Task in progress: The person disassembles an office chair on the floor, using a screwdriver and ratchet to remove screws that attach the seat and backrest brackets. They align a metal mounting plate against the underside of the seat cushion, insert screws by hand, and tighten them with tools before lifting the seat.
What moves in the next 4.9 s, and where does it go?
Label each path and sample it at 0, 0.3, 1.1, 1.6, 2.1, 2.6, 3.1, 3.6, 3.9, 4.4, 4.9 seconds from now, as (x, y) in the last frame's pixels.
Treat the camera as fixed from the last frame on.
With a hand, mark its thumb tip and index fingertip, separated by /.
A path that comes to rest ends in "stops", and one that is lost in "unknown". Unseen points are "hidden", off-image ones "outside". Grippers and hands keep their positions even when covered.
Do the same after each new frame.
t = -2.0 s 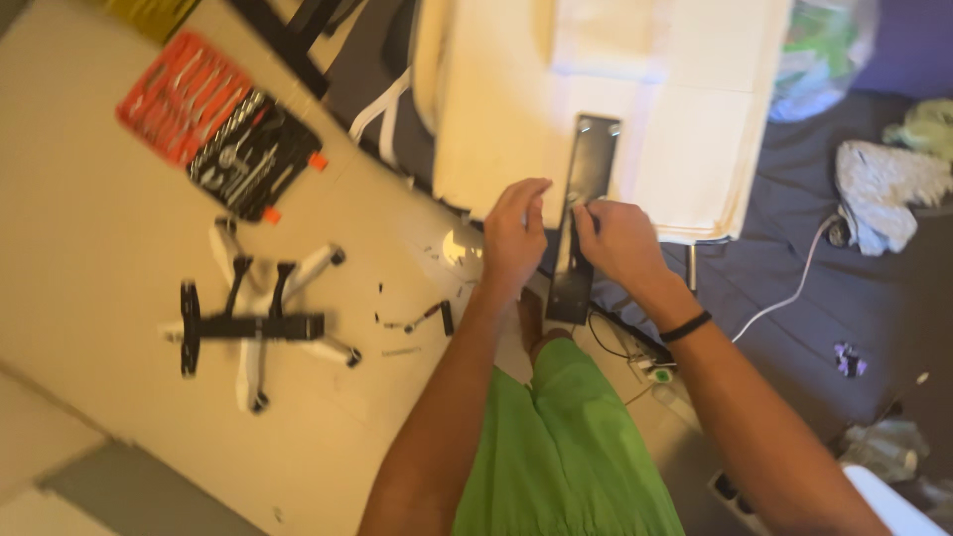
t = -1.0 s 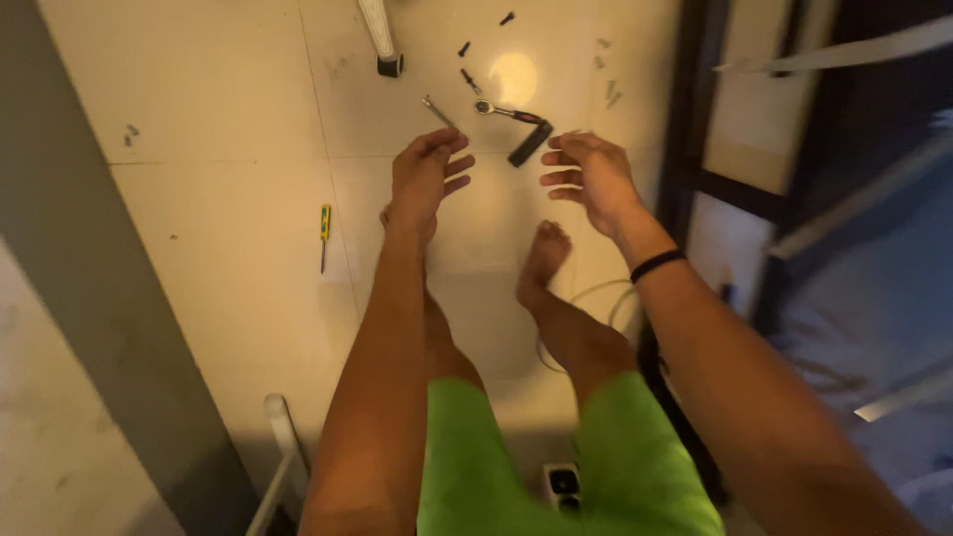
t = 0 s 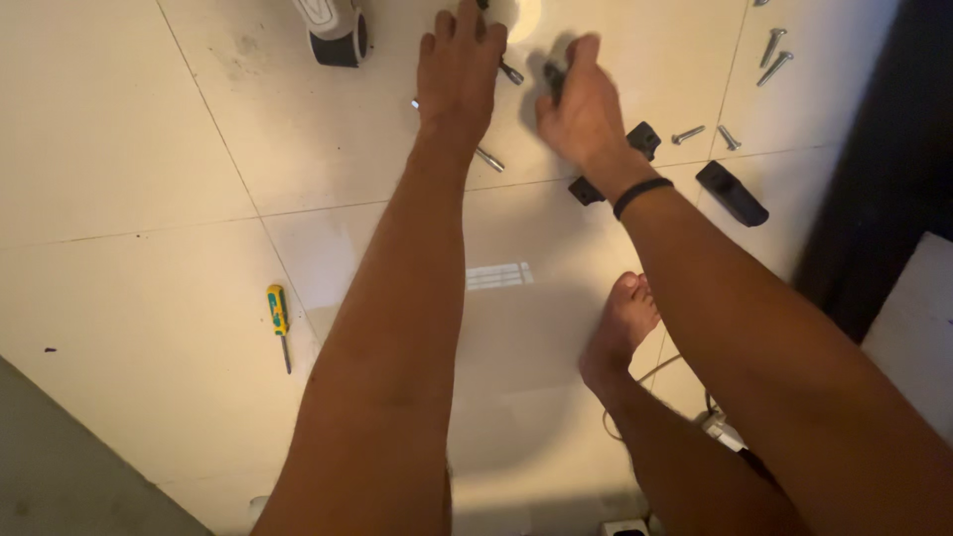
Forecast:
ratchet wrench with red and black handle: (563, 86) (523, 92) (694, 164) (703, 217) hidden hidden hidden hidden hidden hidden hidden
small metal socket bit: (508, 69) hidden hidden (693, 126) hidden hidden hidden hidden hidden hidden hidden
left hand: (496, 49)/(514, 6) (502, 62)/(516, 49) (465, 89)/(468, 80) (699, 137)/(691, 76) unknown
right hand: (516, 57)/outside (412, 68)/(449, 54) (642, 59)/(642, 65) (712, 99)/(687, 92) unknown

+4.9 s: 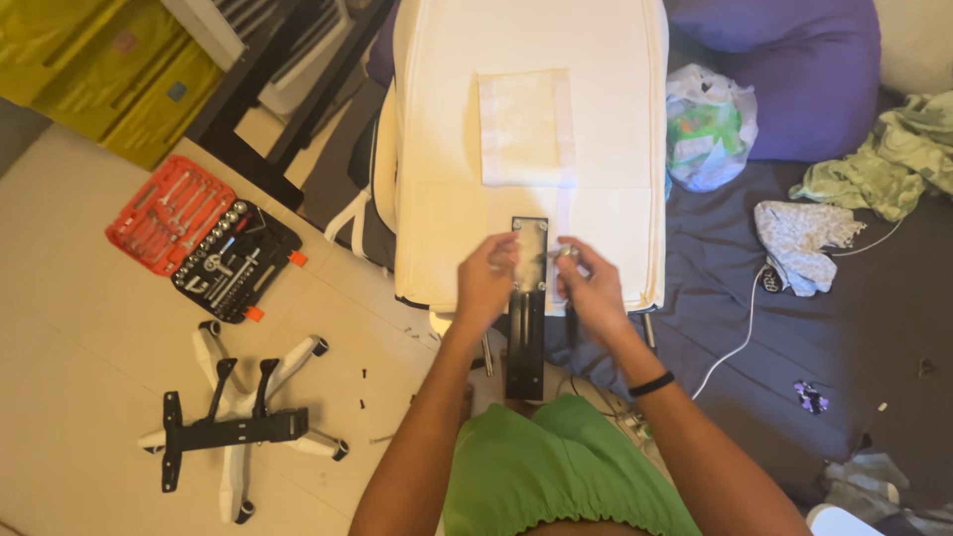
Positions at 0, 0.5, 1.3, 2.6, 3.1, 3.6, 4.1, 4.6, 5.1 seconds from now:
ratchet wrench with red and black handle: (569, 295) (584, 262) (593, 264) (592, 217) (599, 193) (587, 262) (596, 228) (560, 174) (579, 257)
small metal socket bit: (554, 255) (556, 225) (564, 223) (560, 219) hidden hidden hidden hidden hidden
left hand: (516, 256)/(514, 235) (515, 268)/(511, 242) (502, 292)/(505, 274) (573, 277)/(514, 212) (569, 272)/(516, 212) (571, 269)/(519, 210) (569, 272)/(519, 212) stops
right hand: (557, 262)/(555, 242) (559, 237)/(560, 213) (578, 235)/(571, 210) (575, 229)/(568, 210) (573, 233)/(553, 221) (564, 229)/(583, 230) (560, 232)/(570, 220) (569, 231)/(566, 225) (555, 236)/(567, 233)

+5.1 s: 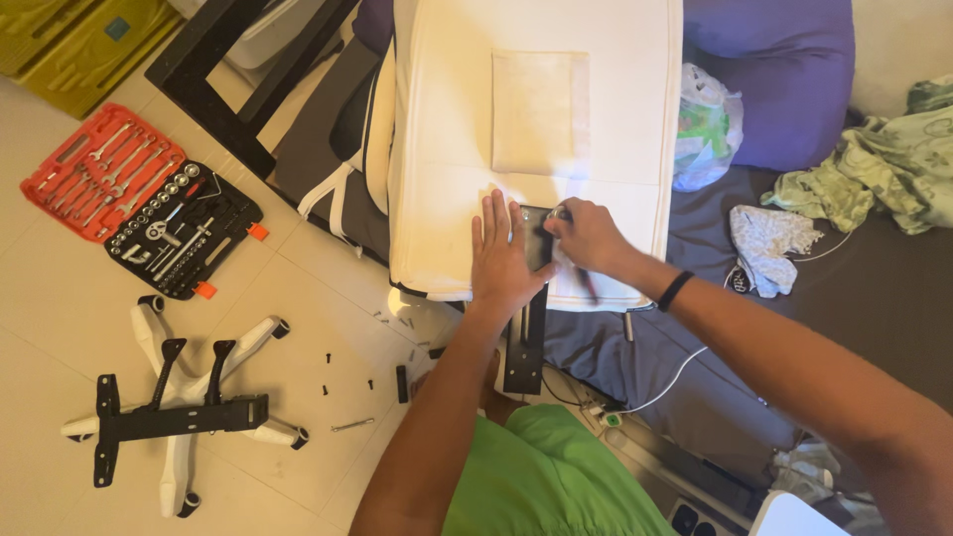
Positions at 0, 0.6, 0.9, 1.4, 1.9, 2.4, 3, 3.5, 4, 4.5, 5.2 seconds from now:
ratchet wrench with red and black handle: (573, 250) (587, 228) (565, 263) (565, 257) (560, 228) (565, 232) (584, 229) (600, 206) (564, 215) (558, 173) (558, 220)
left hand: (558, 267)/(511, 200) (558, 269)/(510, 203) (554, 269)/(511, 202) (465, 261)/(473, 245) (517, 302)/(537, 314) (529, 312)/(539, 306) (536, 309)/(545, 302) (540, 312)/(549, 304) (542, 308)/(551, 303) (525, 266)/(507, 251) (541, 257)/(512, 216)
right hand: (551, 227)/(562, 225) (547, 229)/(563, 214) (541, 213)/(556, 227) (534, 213)/(552, 220) (534, 216)/(548, 210) (528, 210)/(546, 200) (539, 211)/(550, 202) (560, 152)/(568, 154) (537, 210)/(532, 201) (518, 223)/(513, 216) (526, 242)/(519, 224)

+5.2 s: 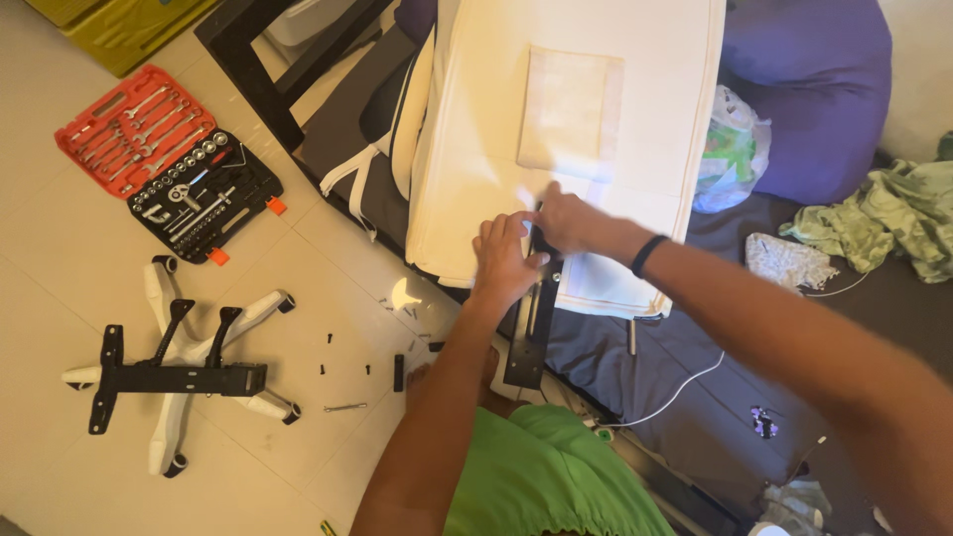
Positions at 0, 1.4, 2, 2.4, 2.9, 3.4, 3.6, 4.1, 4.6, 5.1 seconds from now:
ratchet wrench with red and black handle: (573, 223) (506, 253) (487, 188) (510, 250) (486, 192) (504, 255) (511, 250) (577, 187) (574, 217) (576, 216)
left hand: (553, 258)/(529, 214) (520, 294)/(482, 234) (478, 176)/(505, 179) (540, 276)/(509, 265) (480, 182)/(497, 181) (535, 284)/(510, 270) (536, 275)/(509, 263) (532, 283)/(534, 270) (534, 287)/(513, 276) (536, 289)/(523, 283)
right hand: (539, 241)/(535, 223) (539, 241)/(540, 243) (544, 241)/(542, 243) (544, 241)/(543, 243) (545, 239)/(535, 239) (546, 238)/(537, 237) (549, 232)/(543, 233) (549, 217)/(529, 196) (548, 219)/(535, 192) (553, 230)/(555, 214)

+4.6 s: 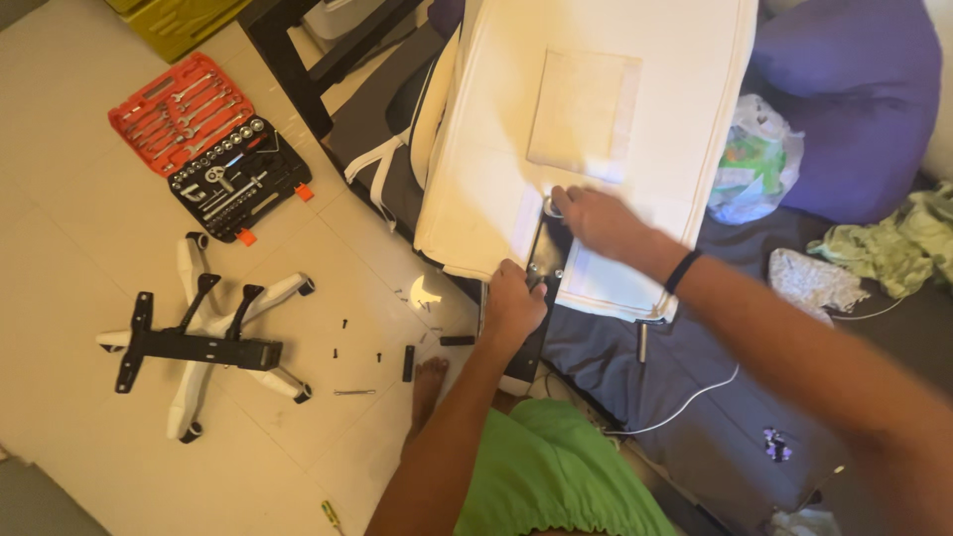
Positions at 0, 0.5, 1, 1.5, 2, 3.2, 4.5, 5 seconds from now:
ratchet wrench with red and black handle: (587, 216) (589, 216) (604, 187) (571, 256) (603, 230) (572, 234) (613, 215) (605, 222)
left hand: (543, 285)/(523, 272) (545, 287)/(533, 280) (564, 218)/(554, 204) (550, 230)/(555, 212) (544, 233)/(537, 199) (538, 228)/(538, 184) (540, 240)/(539, 200) (534, 243)/(536, 202)
right hand: (561, 216)/(550, 189) (566, 228)/(569, 213) (587, 200)/(562, 189) (558, 232)/(563, 217) (593, 239)/(595, 221) (538, 196)/(559, 195) (552, 224)/(569, 210) (547, 228)/(564, 218)

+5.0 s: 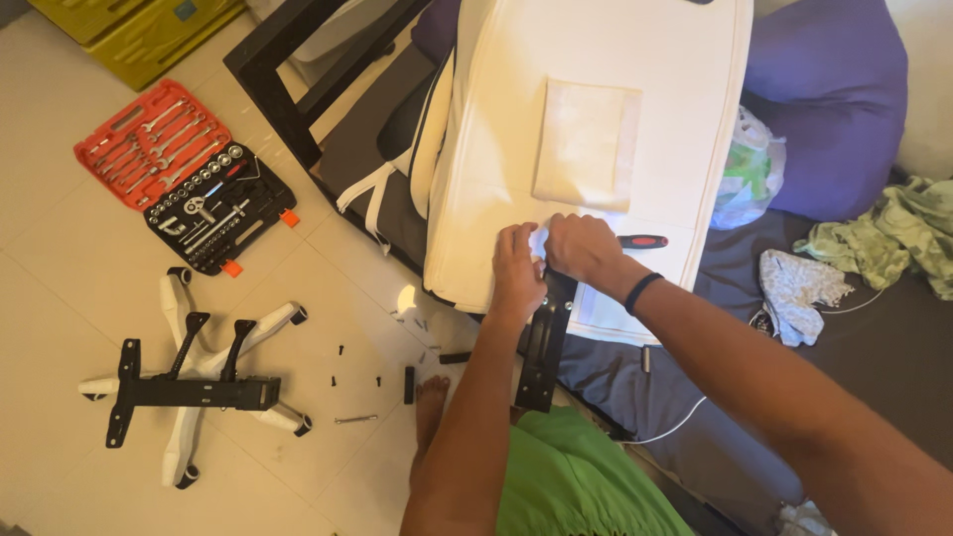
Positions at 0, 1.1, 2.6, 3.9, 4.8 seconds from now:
ratchet wrench with red and black handle: (608, 241) (599, 231) (601, 236) (570, 281) (598, 312)
left hand: (537, 265)/(538, 225) (537, 263)/(533, 218) (534, 262)/(530, 217) (551, 242)/(558, 228) (579, 231)/(568, 228)
right hand: (550, 250)/(566, 238) (585, 251)/(557, 253) (546, 248)/(545, 229) (544, 229)/(568, 226) (603, 257)/(601, 258)

